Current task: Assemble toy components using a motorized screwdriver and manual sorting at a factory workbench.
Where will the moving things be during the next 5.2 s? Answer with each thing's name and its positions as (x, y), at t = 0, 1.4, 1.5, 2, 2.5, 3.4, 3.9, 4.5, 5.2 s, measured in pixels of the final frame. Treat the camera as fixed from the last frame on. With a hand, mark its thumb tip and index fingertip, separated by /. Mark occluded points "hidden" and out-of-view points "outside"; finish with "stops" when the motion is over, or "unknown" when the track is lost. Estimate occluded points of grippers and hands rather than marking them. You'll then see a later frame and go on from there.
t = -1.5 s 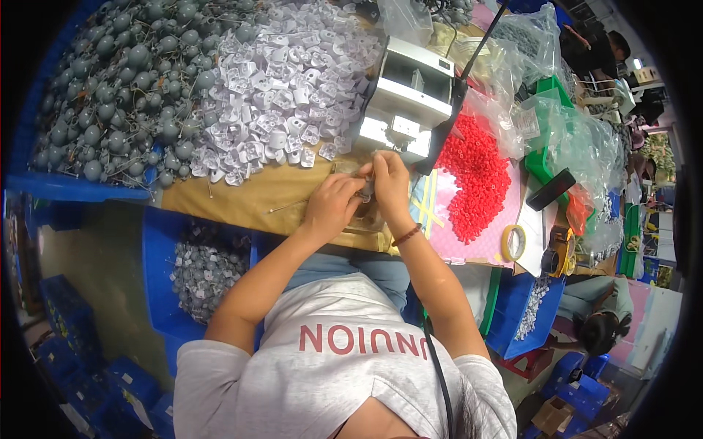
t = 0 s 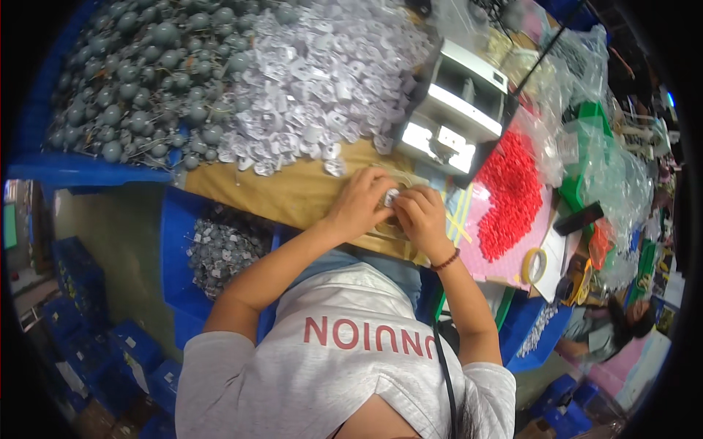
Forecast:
grey ball pair with cord: hidden (298, 32) (303, 23) (333, 72) (390, 152) (369, 222) (383, 206) (416, 190) (400, 189)
grey ball pair with cord: hidden hidden hidden (360, 149) (353, 151) (341, 155) stops
left hand: (387, 206)/(393, 184) (294, 29)/(302, 19) (306, 24)/(315, 10) (339, 77)/(348, 62) (376, 163)/(407, 133) (367, 237)/(378, 228) (370, 219)/(392, 199) (375, 214)/(393, 200) (386, 207)/(396, 192)
right hand: (397, 208)/(398, 200) (407, 211)/(409, 194) (412, 209)/(413, 193) (406, 184)/(404, 170) (408, 184)/(416, 151) (398, 217)/(394, 201) (435, 219)/(431, 202) (422, 201)/(431, 180) (402, 198)/(409, 174)

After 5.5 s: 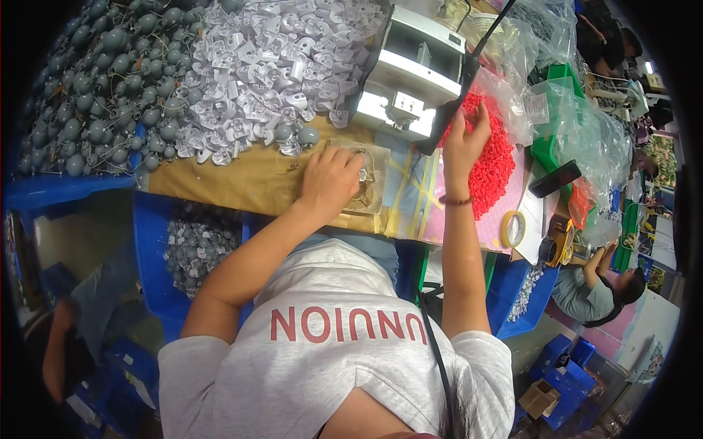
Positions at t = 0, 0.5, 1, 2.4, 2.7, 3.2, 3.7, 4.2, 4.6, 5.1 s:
black electric screwdriver: (453, 104) (521, 123) (447, 87) (420, 153) (464, 128) (452, 111) stops
left hand: (354, 178)/(361, 160) (354, 178)/(362, 160) (354, 178)/(359, 160) (352, 176)/(359, 161) (356, 177)/(357, 154) (353, 182)/(355, 163) (352, 183)/(358, 168) (246, 177)/(247, 158) (271, 147)/(276, 133) (270, 184)/(268, 171)
right hand: (450, 114)/(466, 103) (478, 94)/(511, 78) (402, 90)/(419, 68) (357, 163)/(369, 161) (456, 123)/(467, 115) (369, 156)/(370, 152) (387, 133)/(377, 133) (454, 159)/(456, 150) stops

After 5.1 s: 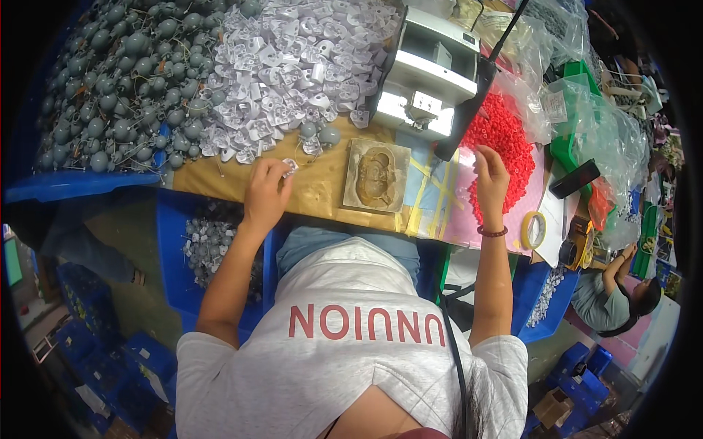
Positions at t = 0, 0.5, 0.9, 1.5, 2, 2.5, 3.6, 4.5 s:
white plastic housing: (289, 167) (375, 168) (373, 169) (378, 170) (374, 168) (374, 168) (376, 169) (382, 173)
grey ball pair with cord: (320, 133) (320, 133) (324, 141) (333, 159) (360, 192) (358, 186) (400, 158) (380, 162)
left hand: (292, 183)/(291, 170) (364, 168)/(374, 152) (322, 140)/(341, 127) (358, 167)/(344, 143) (366, 202)/(364, 182) (359, 192)/(360, 176) (363, 189)/(376, 174) (375, 177)/(381, 159)
right hand: (477, 157)/(476, 149) (383, 180)/(386, 176) (382, 186)/(379, 171) (381, 169)/(376, 154) (384, 185)/(378, 173) (384, 192)/(377, 173) (404, 163)/(406, 143) (447, 132)/(470, 117)

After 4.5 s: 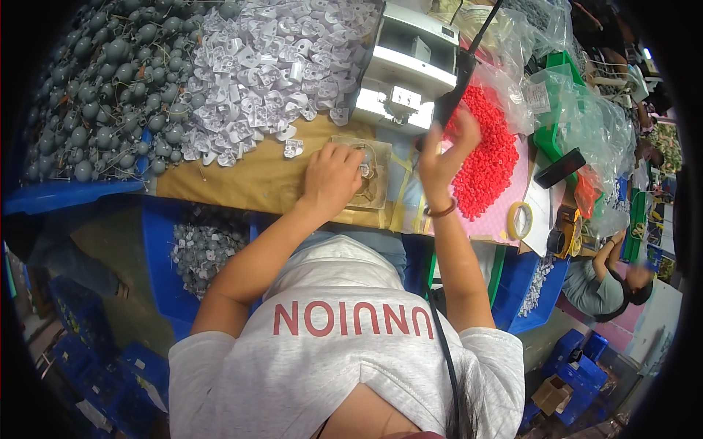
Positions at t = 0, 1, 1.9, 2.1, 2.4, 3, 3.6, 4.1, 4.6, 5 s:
black electric screwdriver: (454, 92) (441, 73) (421, 171) (414, 172) (418, 149) (449, 102) stops
white plastic housing: (293, 148) (293, 148) (293, 148) (293, 148) (293, 148) (293, 148) (293, 148) (293, 148) (296, 156) (347, 174)
left hand: (356, 174)/(362, 156) (357, 174)/(360, 156) (354, 174)/(358, 158) (355, 173)/(357, 159) (353, 174)/(356, 158) (357, 175)/(360, 156) (358, 176)/(361, 158) (245, 225)/(250, 208) (288, 168)/(294, 154) (343, 183)/(343, 168)
right hand: (428, 126)/(450, 110) (400, 74)/(416, 55) (367, 170)/(365, 158) (366, 169)/(363, 157) (363, 161)/(367, 145) (433, 135)/(440, 122) (375, 124)/(372, 127) (459, 152)/(459, 149) (462, 158)/(460, 154) (462, 154)/(460, 146)

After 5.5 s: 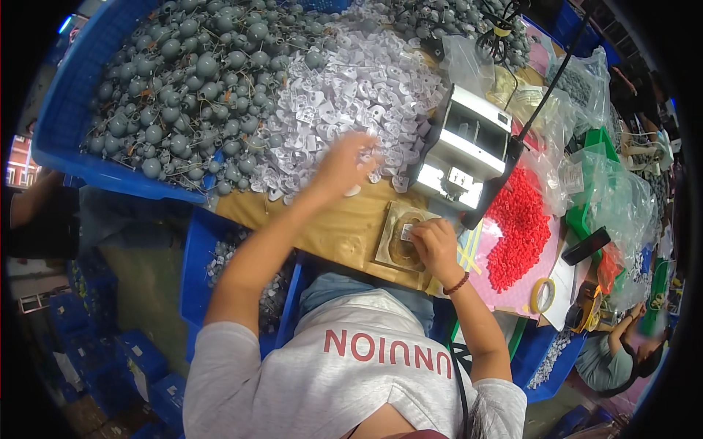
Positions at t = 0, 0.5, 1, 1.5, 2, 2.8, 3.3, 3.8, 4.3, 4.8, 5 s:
black electric screwdriver: (495, 182) (495, 182) (495, 182) (495, 182) (495, 182) (495, 182) (495, 182) (495, 182) (538, 199) (501, 138) (484, 181)
grey ball pair with cord: (315, 59) (313, 53) (406, 168) (391, 250) (395, 242) (430, 242) (407, 230) (414, 227) stops
small red plastic insert: (480, 226) (453, 231) (415, 237) (407, 235) hidden hidden hidden hidden hidden hidden hidden
left hand: (374, 163)/(373, 143) (320, 60)/(303, 48) (386, 184)/(409, 148) (391, 258)/(395, 239) (394, 247)/(401, 228) (389, 248)/(409, 235) (392, 249)/(403, 240) (405, 241)/(413, 224) stops
right hand: (412, 238)/(416, 234) (408, 245)/(409, 238) (431, 234)/(450, 203) (414, 251)/(411, 242) (415, 253)/(410, 240) (438, 237)/(446, 227) (409, 236)/(418, 221) (443, 220)/(459, 205) (503, 187)/(532, 181) (462, 146)/(478, 129) (442, 186)/(458, 163)

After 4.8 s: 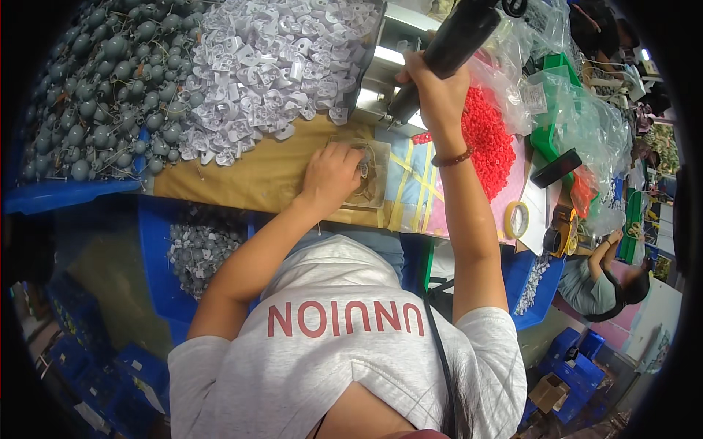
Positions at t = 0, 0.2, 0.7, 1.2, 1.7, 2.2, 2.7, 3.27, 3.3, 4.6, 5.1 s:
black electric screwdriver: (450, 49) (435, 96) (429, 142) (419, 153) (455, 115) (448, 102) stops
white plastic housing: (362, 170) (363, 171) (363, 168) (360, 170) (358, 172) (357, 171) (290, 214) hidden hidden hidden hidden
grey ball pair with cord: (361, 159) (362, 161) (362, 161) (362, 160) (362, 160) (362, 162) (289, 214) hidden hidden hidden hidden
white plastic housing: hidden hidden hidden hidden hidden hidden hidden (300, 99) (301, 100) (361, 169) (353, 164)
left hand: (357, 174)/(361, 155) (356, 174)/(359, 156) (353, 174)/(358, 156) (352, 173)/(356, 157) (356, 174)/(357, 154) (355, 176)/(358, 157) (285, 222)/(289, 204) (292, 110)/(298, 93) (291, 110)/(298, 92) (358, 171)/(367, 157) (355, 178)/(358, 153)
right hand: (405, 60)/(422, 42) (385, 105)/(402, 79) (369, 152)/(381, 125) (364, 159)/(366, 147) (455, 130)/(463, 117) (371, 137)/(370, 135) (414, 159)/(414, 148) (461, 145)/(463, 143) (461, 145)/(463, 143) (394, 167)/(395, 161) (362, 176)/(367, 171)

